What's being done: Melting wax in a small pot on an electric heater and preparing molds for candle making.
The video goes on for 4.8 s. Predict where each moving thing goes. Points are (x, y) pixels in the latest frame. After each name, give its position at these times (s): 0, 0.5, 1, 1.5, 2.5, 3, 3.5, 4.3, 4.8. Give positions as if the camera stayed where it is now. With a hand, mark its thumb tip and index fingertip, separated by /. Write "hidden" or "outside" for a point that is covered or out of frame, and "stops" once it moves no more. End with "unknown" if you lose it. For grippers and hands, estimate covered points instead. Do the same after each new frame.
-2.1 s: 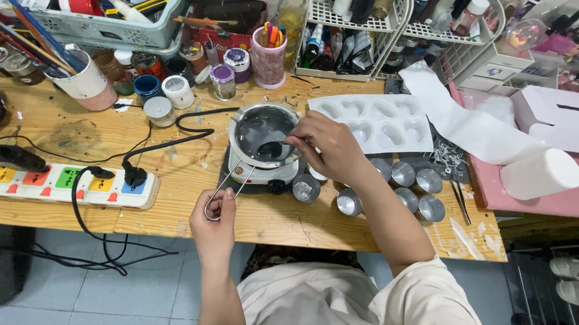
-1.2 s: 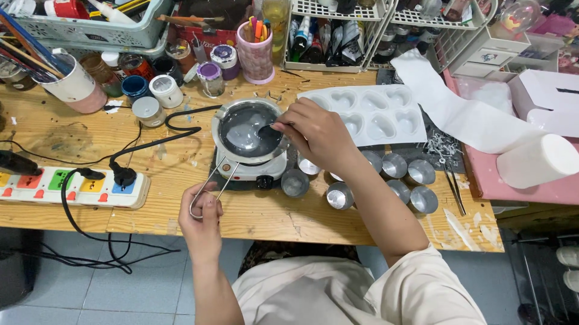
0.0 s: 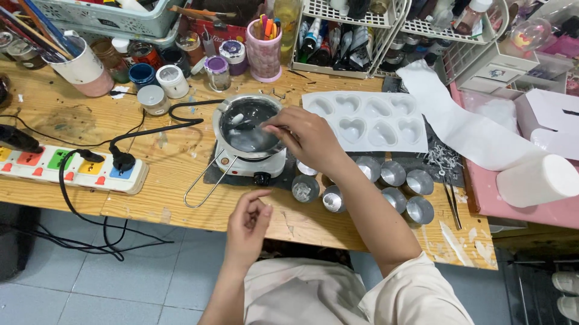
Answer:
metal spoon: (261, 129) (280, 110) (279, 116) (288, 106) (299, 94) (281, 119) (291, 101) (283, 120) (294, 98)
left hand: (274, 211)/(271, 192) (206, 182)/(222, 187) (207, 182)/(219, 188) (207, 181)/(219, 186) (208, 181)/(220, 186) (209, 181)/(222, 187) (211, 182)/(222, 187) (211, 181)/(209, 173) (212, 181)/(214, 175)
right hand: (270, 130)/(268, 125) (286, 115)/(289, 110) (296, 100)/(288, 111) (313, 93)/(308, 97) (331, 81)/(325, 85) (290, 109)/(286, 111) (321, 84)/(312, 92) (295, 103)/(291, 108) (323, 86)/(318, 89)

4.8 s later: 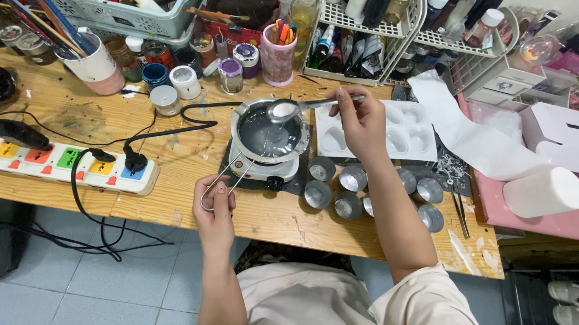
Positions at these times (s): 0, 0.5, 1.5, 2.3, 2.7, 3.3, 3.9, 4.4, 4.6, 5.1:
metal spoon: (309, 104) (302, 125) (293, 132) (290, 132) (282, 130) (282, 133) (289, 135) (292, 135) (289, 137) (282, 145)
left hand: (224, 184)/(225, 178) (224, 184)/(230, 181) (227, 185)/(233, 182) stops
right hand: (340, 93)/(333, 96) (311, 112)/(309, 118) (304, 129)/(307, 124) (301, 121)/(297, 125) (300, 122)/(294, 127) (298, 127)/(295, 125) (312, 122)/(305, 128) (320, 120)/(313, 126) (313, 128)/(307, 132) (303, 147)/(298, 144)

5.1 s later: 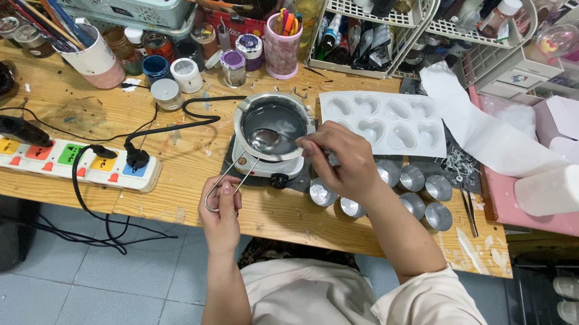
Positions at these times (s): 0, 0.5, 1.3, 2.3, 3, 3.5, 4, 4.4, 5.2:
metal spoon: (286, 141) (303, 130) (491, 173) (321, 119) (296, 121) (303, 135) (302, 133) (298, 137) (293, 147)
small steel melting pot with wire handle: (274, 126) (274, 127) (262, 123) (275, 129) stops
left hand: (229, 183)/(237, 182) (229, 182)/(238, 181) (212, 180)/(220, 185) (231, 188)/(239, 186) (237, 188)/(243, 185) stops
right hand: (307, 143)/(303, 140) (335, 110)/(325, 120) (532, 196)/(515, 190) (339, 133)/(336, 129) (314, 99)/(307, 110) (313, 129)/(316, 128) (321, 118)/(314, 126) (327, 125)/(320, 128) (320, 148)/(314, 147)

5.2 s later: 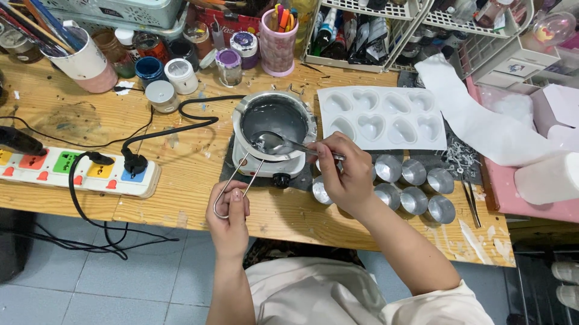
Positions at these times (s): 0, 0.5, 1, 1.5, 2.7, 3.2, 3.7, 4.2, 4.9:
metal spoon: (293, 146) (293, 147) (291, 148) (302, 137) (301, 137) (301, 136) (301, 138) (303, 137) (314, 132)
right hand: (321, 146)/(314, 146) (319, 149)/(314, 150) (316, 155)/(309, 154) (335, 118)/(323, 129) (334, 120)/(321, 130) (336, 119)/(323, 129) (332, 124)/(320, 131) (334, 120)/(323, 129) (353, 116)/(339, 126)

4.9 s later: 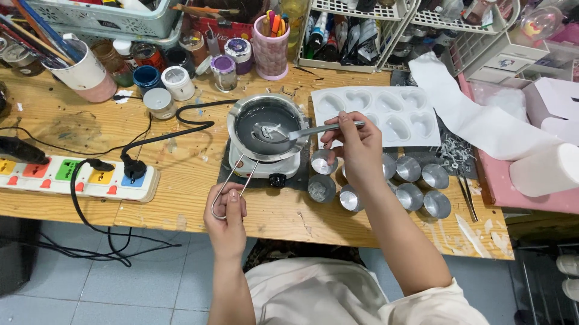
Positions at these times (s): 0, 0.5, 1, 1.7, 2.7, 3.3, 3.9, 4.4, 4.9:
metal spoon: (306, 132) (497, 156) (502, 156) (297, 137) (284, 144) (279, 145) (291, 145) (422, 161) (507, 168)
small steel melting pot with wire handle: (268, 127) (261, 129) (253, 129) (270, 130) (269, 129) (268, 129) (270, 129) (257, 132) (263, 131)
left hand: (236, 190)/(241, 189) (222, 196)/(227, 196) (210, 193)/(217, 196) (238, 195)/(242, 192) (241, 196)/(245, 192) (241, 197)/(244, 192) (242, 197)/(245, 193) (219, 199)/(223, 198) unknown
right hand: (343, 114)/(330, 125) (566, 172)/(537, 170) (520, 174)/(519, 172) (310, 143)/(309, 139) (312, 143)/(306, 145) (304, 156)/(300, 152) (327, 139)/(314, 144) (474, 177)/(452, 174) (517, 183)/(515, 179)

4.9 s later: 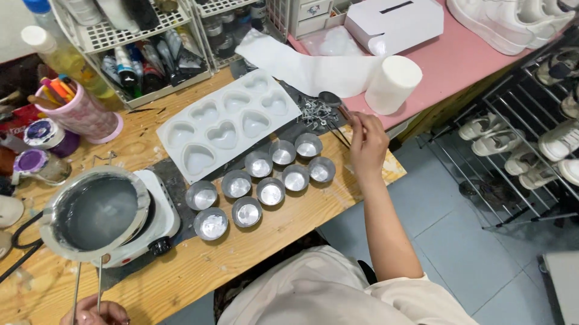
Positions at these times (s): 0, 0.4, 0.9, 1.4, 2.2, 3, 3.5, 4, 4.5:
metal spoon: (342, 108) (240, 134) (116, 196) (117, 197) (121, 200) (100, 189) (116, 186) (107, 198) (104, 214)
right hand: (354, 117)/(353, 114) (297, 130)/(285, 129) (123, 192)/(121, 190) (130, 169)/(130, 179) (127, 188)/(131, 190) (116, 185)/(115, 186) (115, 168)/(123, 175) (114, 168)/(117, 180) (125, 196)/(125, 201)

